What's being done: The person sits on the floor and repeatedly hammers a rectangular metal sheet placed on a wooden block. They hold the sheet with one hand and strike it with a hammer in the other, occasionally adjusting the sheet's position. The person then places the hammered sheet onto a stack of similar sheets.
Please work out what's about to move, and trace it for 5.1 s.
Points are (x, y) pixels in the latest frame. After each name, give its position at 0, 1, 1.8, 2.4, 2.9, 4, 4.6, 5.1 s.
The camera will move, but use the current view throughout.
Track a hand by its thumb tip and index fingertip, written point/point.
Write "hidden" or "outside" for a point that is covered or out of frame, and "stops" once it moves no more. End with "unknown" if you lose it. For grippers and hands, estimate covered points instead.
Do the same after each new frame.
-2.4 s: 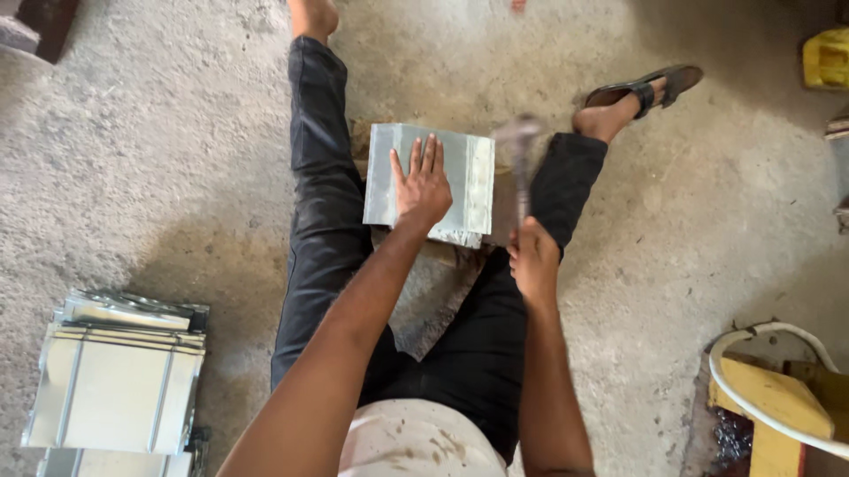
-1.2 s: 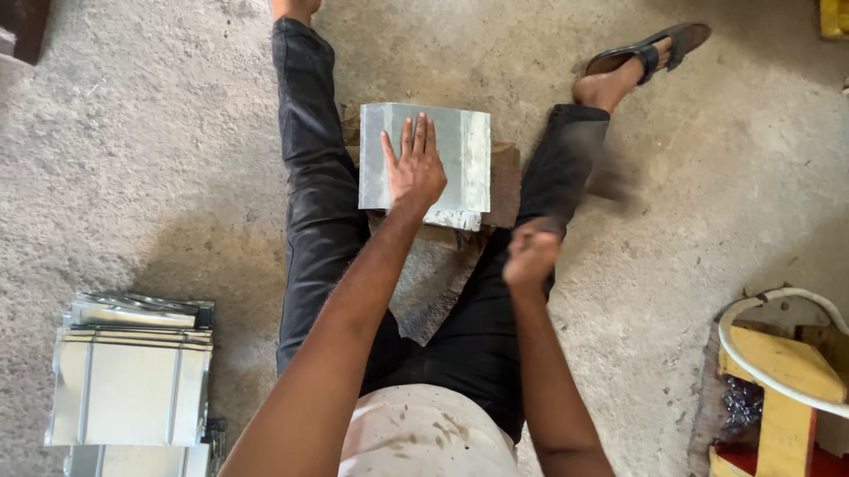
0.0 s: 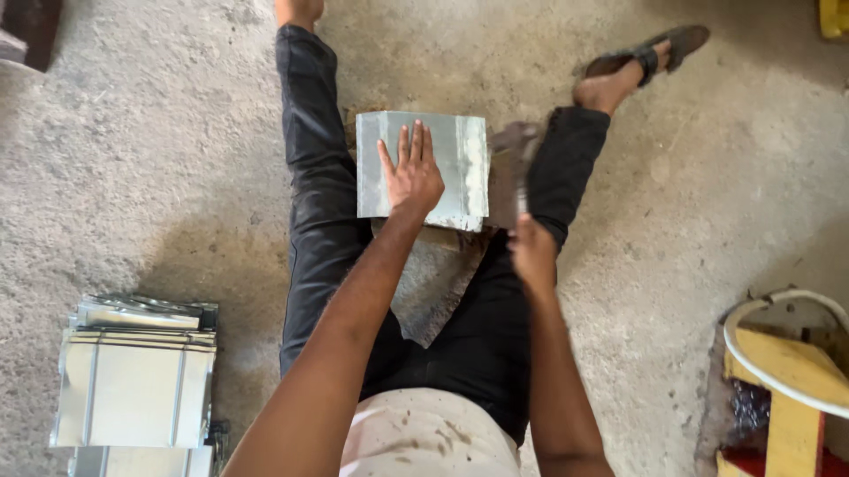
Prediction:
ball-peen hammer: (519, 179) (653, 227) (576, 250) (475, 224) (501, 241) (511, 235) (502, 243) (549, 212)
gray rectangular metal sheet: (422, 168) (426, 162) (421, 149) (421, 150) (425, 159) (403, 161) (419, 179) (419, 190)
left hand: (429, 159)/(424, 124) (431, 161)/(426, 126) (431, 149)/(423, 114) (433, 148)/(422, 112) (441, 151)/(421, 105) (388, 192)/(377, 203) (401, 147)/(355, 125) (392, 168)/(351, 172)
right hand: (524, 210)/(510, 234) (584, 272)/(560, 266) (542, 272)/(523, 270) (485, 259)/(477, 274) (495, 278)/(485, 294) (499, 274)/(485, 286) (495, 280)/(480, 292) (544, 254)/(519, 263)

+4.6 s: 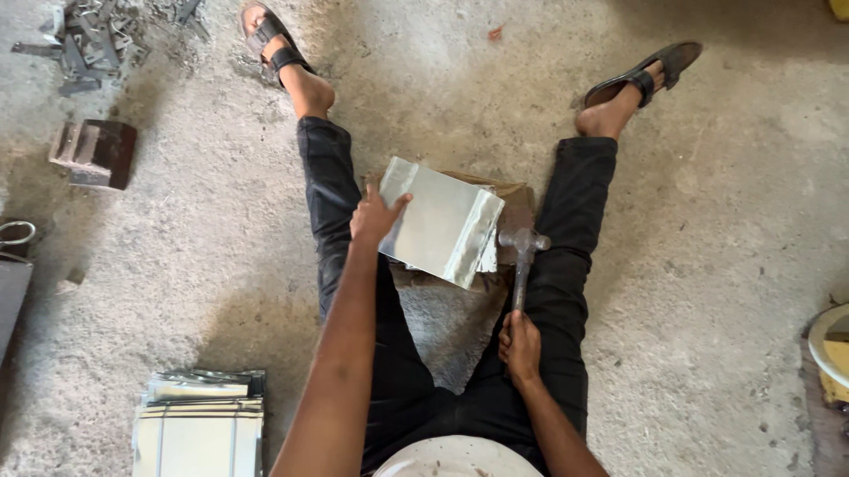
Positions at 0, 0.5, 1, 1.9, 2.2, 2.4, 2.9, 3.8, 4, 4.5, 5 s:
ball-peen hammer: (521, 274) (553, 238) (491, 225) (591, 181) (726, 383) (498, 230) (683, 359) (527, 229) (736, 244) (528, 230) (546, 257)
gray rectangular metal sheet: (434, 221) (434, 232) (432, 231) (434, 223) (435, 222) (438, 220) (435, 216) (438, 210) (439, 211) (439, 208) (435, 199)
left hand: (413, 196)/(372, 181) (405, 215)/(372, 224) (405, 215)/(373, 224) (405, 215)/(377, 222) (408, 215)/(378, 222) (409, 213)/(379, 220) (406, 210)/(379, 214) (405, 205)/(382, 208) (415, 215)/(377, 208) (412, 210)/(380, 207) (407, 201)/(381, 201)
right hand: (519, 312)/(505, 325) (552, 280)/(532, 292) (505, 259)/(507, 275) (590, 256)/(563, 279) (622, 345)/(589, 306) (494, 269)/(497, 282) (594, 330)/(588, 292) (524, 286)/(525, 297) (654, 308)/(620, 303) (540, 291)/(533, 306) (549, 296)/(543, 299)

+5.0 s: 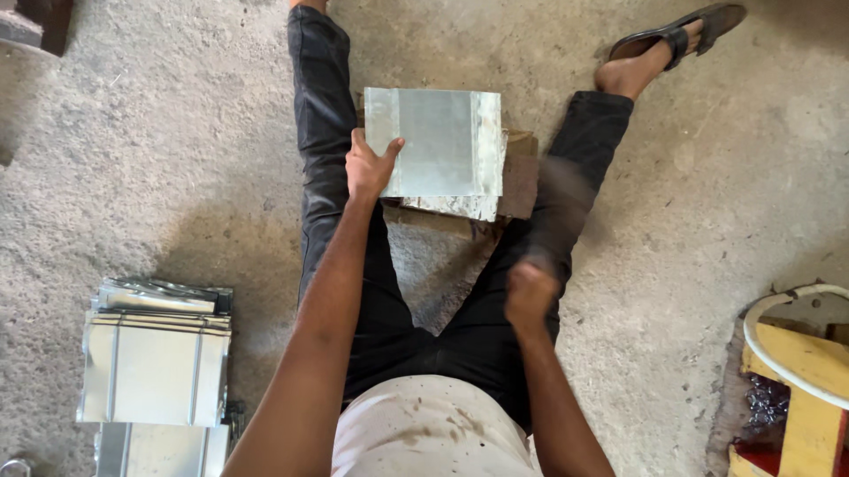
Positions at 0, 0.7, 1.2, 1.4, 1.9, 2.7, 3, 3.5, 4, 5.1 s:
ball-peen hammer: (553, 225) (510, 231) (748, 392) (513, 219) (743, 370) (583, 214) (691, 152) (514, 152) (490, 165) (485, 214)
gray rectangular metal sheet: (432, 143) (430, 144) (431, 145) (427, 147) (425, 155) (427, 170) (425, 186) (431, 179) (428, 180) (280, 163)
left hand: (401, 141)/(371, 135) (396, 140)/(366, 136) (397, 141)/(366, 137) (394, 142)/(364, 138) (393, 149)/(363, 147) (396, 167)/(357, 167) (395, 182)/(355, 179) (397, 177)/(353, 171) (396, 179)/(354, 175) (219, 219)/(216, 216)
right hand: (552, 265)/(540, 266) (508, 267)/(503, 278) (687, 383)/(643, 326) (524, 267)/(522, 277) (637, 346)/(614, 317) (526, 250)/(520, 251) (602, 242)/(578, 245) (513, 217)/(502, 236) (493, 216)/(500, 216) (488, 238)/(500, 251)

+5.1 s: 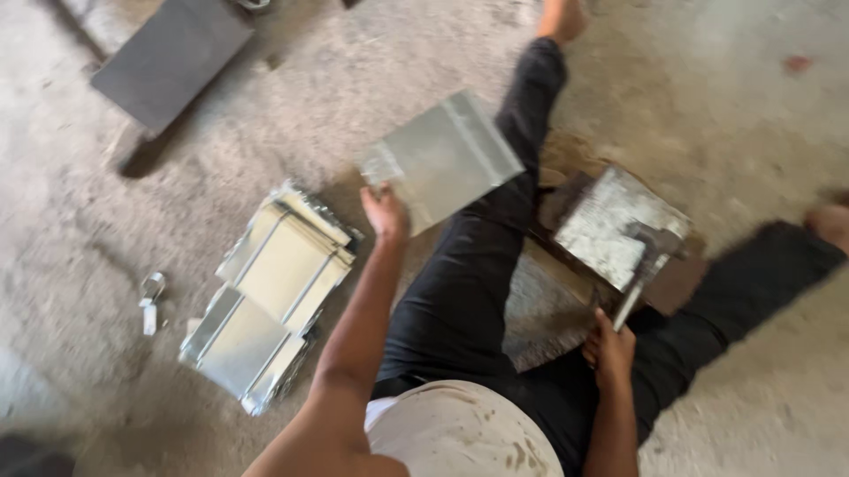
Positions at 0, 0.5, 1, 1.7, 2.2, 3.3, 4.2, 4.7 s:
gray rectangular metal sheet: (442, 162) (488, 201) (579, 227) (668, 118) (664, 100) stops
yellowish ridged metal sheet: (285, 266) (285, 266) (285, 266) (285, 266) (285, 266) (264, 269) (299, 252) (290, 230)
left hand: (377, 184)/(376, 180) (414, 196)/(421, 191) (542, 184)/(537, 167) (614, 84)/(589, 52) (467, 130)/(467, 106) (325, 276)/(317, 251) (341, 256)/(325, 244) (357, 260)/(335, 233)
right hand: (598, 313)/(604, 331) (631, 323)/(636, 319) (676, 351)/(638, 330) (640, 337)/(614, 331) (637, 319)/(616, 319) (616, 275)/(595, 272) (616, 274)/(595, 278) (578, 264)/(565, 270)

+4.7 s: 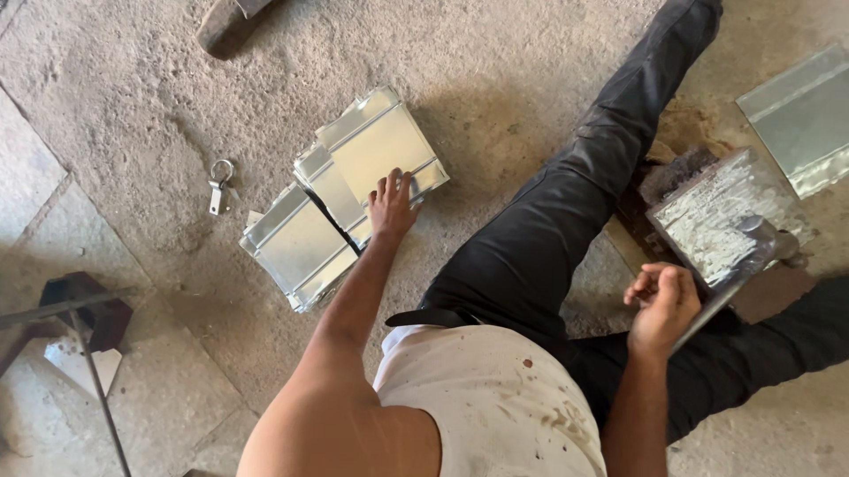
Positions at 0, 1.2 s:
left hand: (422, 207)/(410, 174) (437, 200)/(440, 176)
right hand: (672, 267)/(651, 270) (458, 220)/(463, 202)

